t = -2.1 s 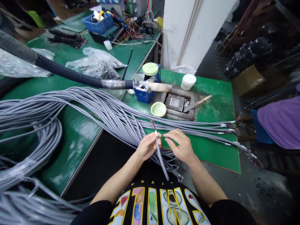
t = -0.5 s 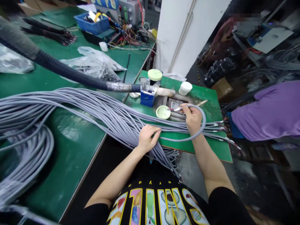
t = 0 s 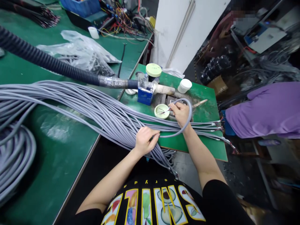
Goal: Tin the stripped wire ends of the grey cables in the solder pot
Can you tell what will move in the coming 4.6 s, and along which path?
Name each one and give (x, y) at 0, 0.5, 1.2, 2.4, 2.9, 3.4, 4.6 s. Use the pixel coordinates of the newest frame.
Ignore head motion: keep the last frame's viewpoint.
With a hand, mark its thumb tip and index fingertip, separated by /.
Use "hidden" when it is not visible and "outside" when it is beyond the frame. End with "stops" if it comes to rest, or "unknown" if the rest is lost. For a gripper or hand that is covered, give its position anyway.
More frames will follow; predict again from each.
grey cable with stripped ends: (189, 117) (183, 121) (192, 110) (213, 154) (209, 169) (204, 170) (201, 175)
left hand: (158, 134)/(160, 133) (158, 134)/(160, 133) (158, 134)/(160, 133) (160, 134)/(163, 132) (178, 147)/(178, 142) (180, 149)/(180, 143) (173, 142)/(172, 140)
right hand: (170, 103)/(169, 108) (166, 104)/(165, 110) (187, 93)/(184, 98) (196, 132)/(193, 129) (193, 153)/(193, 150) (188, 155)/(189, 153) (184, 158)/(185, 155)

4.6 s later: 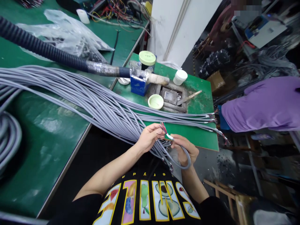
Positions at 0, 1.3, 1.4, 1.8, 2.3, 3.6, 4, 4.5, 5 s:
grey cable with stripped ends: (188, 159) (189, 155) (189, 153) (174, 133) (172, 124) (177, 126) (176, 126) (178, 126) (188, 137)
left hand: (163, 129)/(163, 129) (166, 126)/(165, 130) (167, 126)/(165, 129) (171, 127)/(167, 128) (168, 124)/(165, 122) (155, 129)/(157, 127) stops
right hand: (175, 145)/(175, 141) (186, 135)/(184, 128) (192, 135)/(189, 126) (169, 132)/(171, 118) (171, 122)/(167, 121) (170, 94)/(170, 97) (172, 96)/(173, 97) (174, 96)/(175, 99) (180, 106)/(185, 111)

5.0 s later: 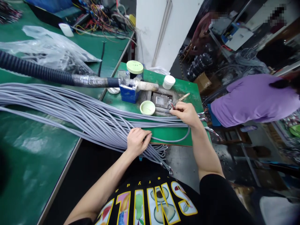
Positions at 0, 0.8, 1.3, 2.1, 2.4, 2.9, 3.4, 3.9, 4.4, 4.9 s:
grey cable with stripped ends: (182, 139) (165, 125) (165, 142) (184, 171) (181, 171) (179, 171) (164, 162) hidden hidden hidden
grey cable with stripped ends: hidden hidden hidden hidden hidden hidden hidden (177, 126) (191, 146) (171, 150)
left hand: (150, 135)/(151, 134) (168, 128)/(164, 130) (168, 135)/(160, 138) (173, 144)/(170, 144) (176, 146)/(167, 148) (172, 141)/(172, 139) (170, 129)/(168, 124) (169, 128)/(168, 125) (166, 150)/(172, 147) (170, 143)/(165, 145)
right hand: (170, 111)/(176, 115) (166, 127)/(163, 116) (171, 142)/(166, 143) (178, 150)/(170, 150) (178, 152)/(171, 152) (186, 168)/(182, 175) (170, 170)/(166, 167) (164, 161)/(159, 155) (225, 138)/(216, 133) (176, 164)/(173, 163)

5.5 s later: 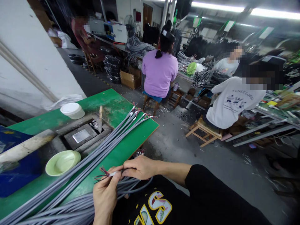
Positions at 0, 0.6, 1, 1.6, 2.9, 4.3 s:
grey cable with stripped ends: (146, 183) (153, 181) (146, 186) (119, 166) (124, 166) (125, 157)
left hand: (120, 172)/(118, 173) (102, 167)/(109, 162) (109, 167)/(110, 165) (105, 171)/(107, 173) (95, 187)/(97, 182) (95, 187)/(94, 185)
right hand: (122, 176)/(127, 175) (125, 162)/(127, 168) (121, 167)/(124, 173) (110, 169)/(110, 172) (61, 161)/(72, 159) (87, 131)/(93, 132)

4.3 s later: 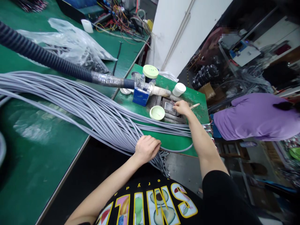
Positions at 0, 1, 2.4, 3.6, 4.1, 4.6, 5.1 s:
grey cable with stripped ends: (182, 150) (176, 152) (182, 159) (183, 176) (178, 180) (173, 179) (171, 175)
left hand: (159, 144)/(160, 143) (159, 144)/(159, 143) (160, 143)/(161, 142) (168, 137)/(168, 129) (179, 155)/(180, 162) (174, 156)/(175, 160) (170, 149)/(171, 154)
right hand: (174, 107)/(175, 110) (157, 113)/(158, 116) (173, 113)/(177, 118) (171, 139)/(168, 145) (181, 152)/(175, 147) (182, 137)/(179, 138) (172, 139)/(171, 142)

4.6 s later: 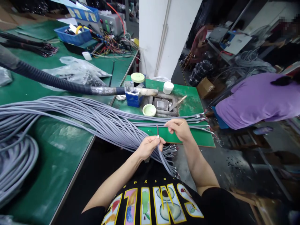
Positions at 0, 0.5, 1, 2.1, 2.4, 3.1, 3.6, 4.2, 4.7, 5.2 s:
grey cable with stripped ends: (163, 159) (160, 155) (158, 151) (185, 110) (181, 108) (181, 110) (185, 106) (181, 107) (193, 124) (183, 154)
left hand: (160, 138)/(165, 144) (156, 133)/(160, 139) (150, 127)/(152, 135) (154, 134)/(156, 132) (154, 133)/(156, 132) (154, 132)/(154, 132) (154, 132)/(154, 131) (154, 133)/(154, 132) (159, 160)/(161, 155) (155, 156)/(156, 155)
right hand: (166, 123)/(165, 124) (159, 126)/(159, 130) (158, 140)/(151, 137) (156, 98)/(156, 99) (152, 98)/(151, 101) (153, 97)/(152, 100) (168, 89)/(167, 93) (166, 91)/(165, 95) (175, 111)/(170, 109) (171, 141)/(164, 136)

